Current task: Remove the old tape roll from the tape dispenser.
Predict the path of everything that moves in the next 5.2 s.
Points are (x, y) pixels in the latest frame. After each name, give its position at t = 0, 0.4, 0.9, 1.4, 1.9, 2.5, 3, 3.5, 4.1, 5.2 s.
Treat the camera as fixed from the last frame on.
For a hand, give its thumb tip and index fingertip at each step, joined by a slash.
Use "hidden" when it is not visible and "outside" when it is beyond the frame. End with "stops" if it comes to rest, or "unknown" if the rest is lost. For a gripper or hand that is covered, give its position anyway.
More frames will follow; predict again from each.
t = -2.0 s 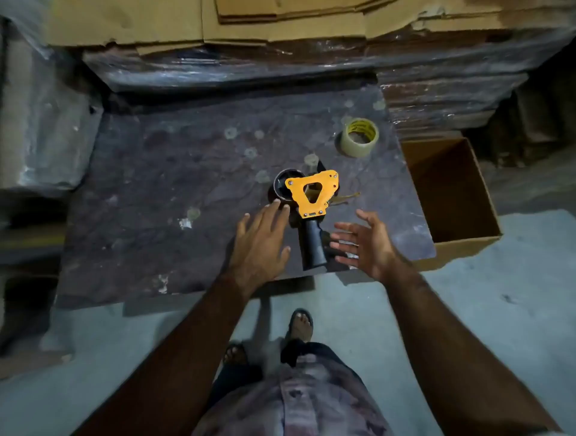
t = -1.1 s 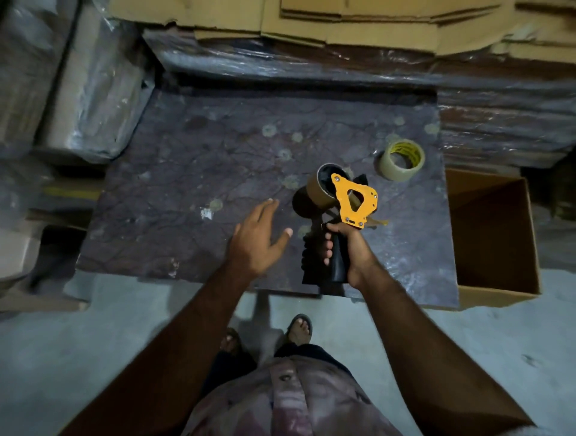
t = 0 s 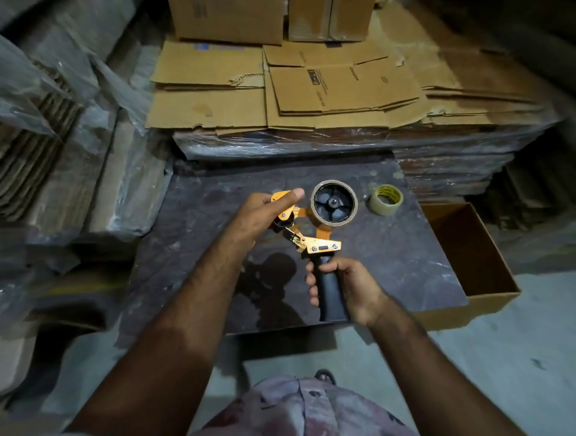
orange tape dispenser with black handle: (318, 239) (318, 243) (328, 237) (351, 243) (373, 244) (355, 240) (363, 245) (363, 237) (352, 241) (328, 262)
nearly empty brown tape roll: (334, 204) (333, 212) (340, 218) (366, 223) (392, 218) (378, 209) (385, 215) (390, 206) (366, 201) (345, 233)
left hand: (303, 190)/(293, 215) (290, 217)/(281, 203) (295, 213)/(291, 210) (316, 204)/(311, 203) (330, 206)/(334, 203) (344, 228)/(325, 211) (349, 238)/(333, 220) (353, 246)/(327, 210) (386, 222)/(353, 184) (310, 238)/(308, 221)
right hand: (320, 269)/(308, 270) (316, 270)/(312, 274) (338, 260)/(329, 276) (366, 269)/(357, 290) (389, 263)/(383, 284) (366, 262)/(364, 282) (374, 266)/(374, 286) (378, 254)/(378, 273) (364, 258)/(367, 278) (337, 265)/(335, 277)

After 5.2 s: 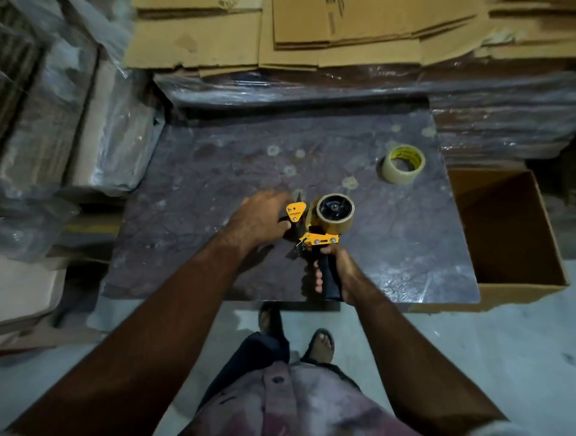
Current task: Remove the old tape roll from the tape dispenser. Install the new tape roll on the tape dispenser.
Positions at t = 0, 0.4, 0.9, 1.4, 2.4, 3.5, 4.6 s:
nearly empty brown tape roll: (334, 211) (324, 203) (320, 204) (320, 209) (322, 199) (344, 138) (342, 142)
clear tape roll with yellow core: (403, 164) (403, 164) (403, 164) (403, 164) (403, 164) (402, 149) (320, 144)
left hand: (288, 219)/(287, 195) (284, 231)/(283, 216) (312, 200)/(316, 194) (313, 207)/(314, 201) (318, 193)/(305, 191) (357, 156)/(330, 131) (308, 110)/(302, 103)
right hand: (323, 249)/(319, 266) (315, 247)/(320, 258) (321, 219)/(337, 189) (331, 204)/(342, 211) (325, 199)/(340, 202) (395, 153)/(393, 145) (331, 142)/(317, 131)

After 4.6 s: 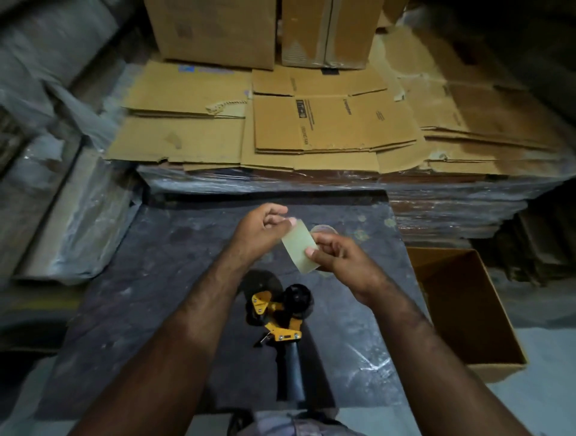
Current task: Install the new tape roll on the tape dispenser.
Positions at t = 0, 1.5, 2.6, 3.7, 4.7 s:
clear tape roll with yellow core: (301, 245) (245, 296) (312, 289) (295, 295) (291, 291)
left hand: (293, 222)/(289, 214) (228, 272)/(226, 272) (265, 293)/(267, 289) (279, 314)/(276, 313) (288, 309)/(276, 269)
right hand: (309, 250)/(299, 239) (242, 292)/(255, 292) (305, 308)/(315, 262) (301, 322)/(289, 273) (294, 317)/(290, 266)

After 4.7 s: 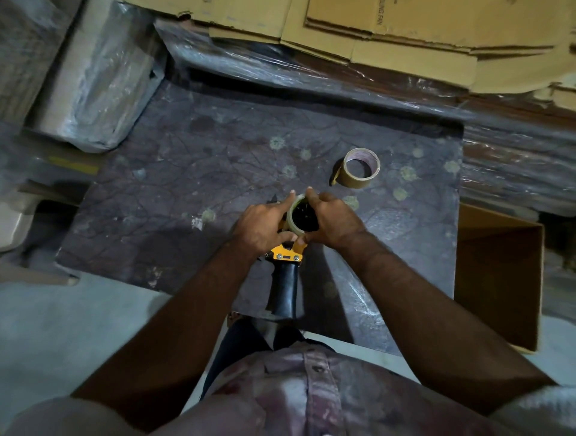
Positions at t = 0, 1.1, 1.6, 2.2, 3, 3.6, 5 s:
orange tape dispenser with black handle: (286, 254) (286, 254) (286, 254) (286, 243) (312, 220) (352, 228) (355, 275)
clear tape roll with yellow core: (303, 216) (302, 227) (307, 215) (302, 212) (340, 183) (397, 163) (417, 213)
left hand: (295, 233)/(293, 187) (295, 227)/(299, 200) (299, 214)/(306, 185) (262, 240)/(267, 213) (298, 210)/(286, 194) (353, 205)/(340, 206) (271, 222)/(269, 224)
right hand: (300, 243)/(311, 187) (308, 246)/(314, 197) (305, 235)/(322, 189) (305, 264)/(292, 270) (300, 241)/(286, 251) (335, 259)/(314, 276) (325, 313)/(324, 339)

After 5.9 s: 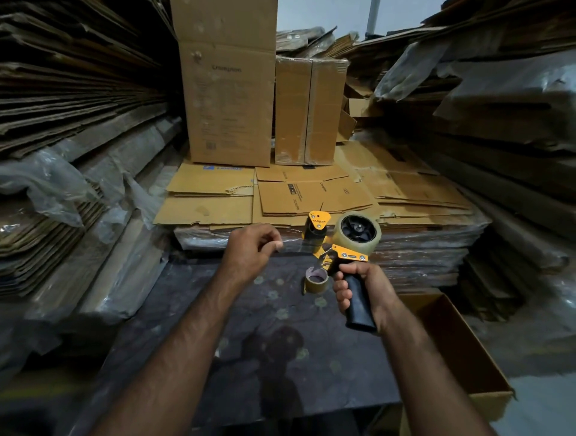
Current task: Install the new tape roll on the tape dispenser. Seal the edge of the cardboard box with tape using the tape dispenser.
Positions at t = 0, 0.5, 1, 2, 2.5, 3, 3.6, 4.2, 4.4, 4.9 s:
orange tape dispenser with black handle: (343, 253) (331, 255) (339, 259) (315, 260) (287, 271) (283, 283) (295, 309) (295, 320) (312, 332) (377, 355)
clear tape roll with yellow core: (357, 234) (342, 229) (348, 233) (328, 225) (258, 289) (254, 303) (309, 267) (323, 275) (341, 286) (397, 306)
left hand: (280, 243)/(281, 243) (279, 208)/(279, 206) (292, 219)/(290, 214) (253, 198)/(263, 208) (273, 238)/(267, 263) (266, 264)/(260, 281) (243, 285)/(258, 334) (271, 305)/(276, 316) (279, 312)/(282, 314) (334, 312)/(339, 322)
right hand: (338, 271)/(340, 276) (328, 278)/(331, 283) (336, 284)/(338, 292) (312, 284)/(313, 295) (289, 302)/(316, 288) (282, 311)/(312, 304) (308, 306)/(293, 340) (312, 317)/(293, 352) (332, 331)/(315, 367) (397, 354)/(378, 385)

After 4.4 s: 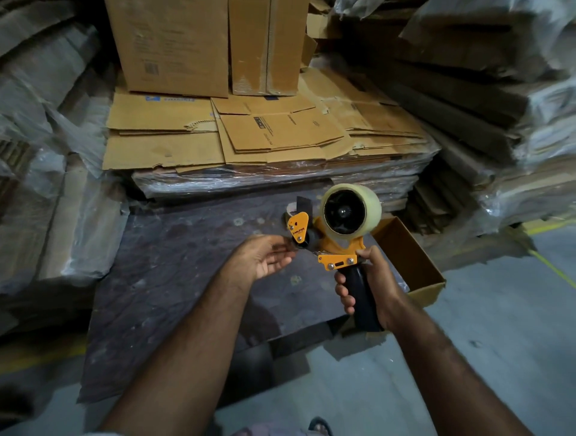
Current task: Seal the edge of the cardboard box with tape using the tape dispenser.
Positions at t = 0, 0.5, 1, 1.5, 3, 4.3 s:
orange tape dispenser with black handle: (336, 254) (390, 265) (406, 285) (396, 288) (412, 329) (403, 342)
clear tape roll with yellow core: (350, 211) (402, 222) (407, 261) (391, 271) (407, 311) (395, 322)
left hand: (289, 244)/(293, 245) (339, 237)/(344, 246) (362, 248)/(367, 248) (359, 257)/(359, 258) (375, 281)/(367, 262) (388, 290)/(363, 253)
right hand: (354, 251)/(343, 282) (408, 261)/(392, 288) (419, 289)/(417, 304) (408, 291)/(405, 307) (414, 347)/(424, 346) (410, 357)/(418, 365)

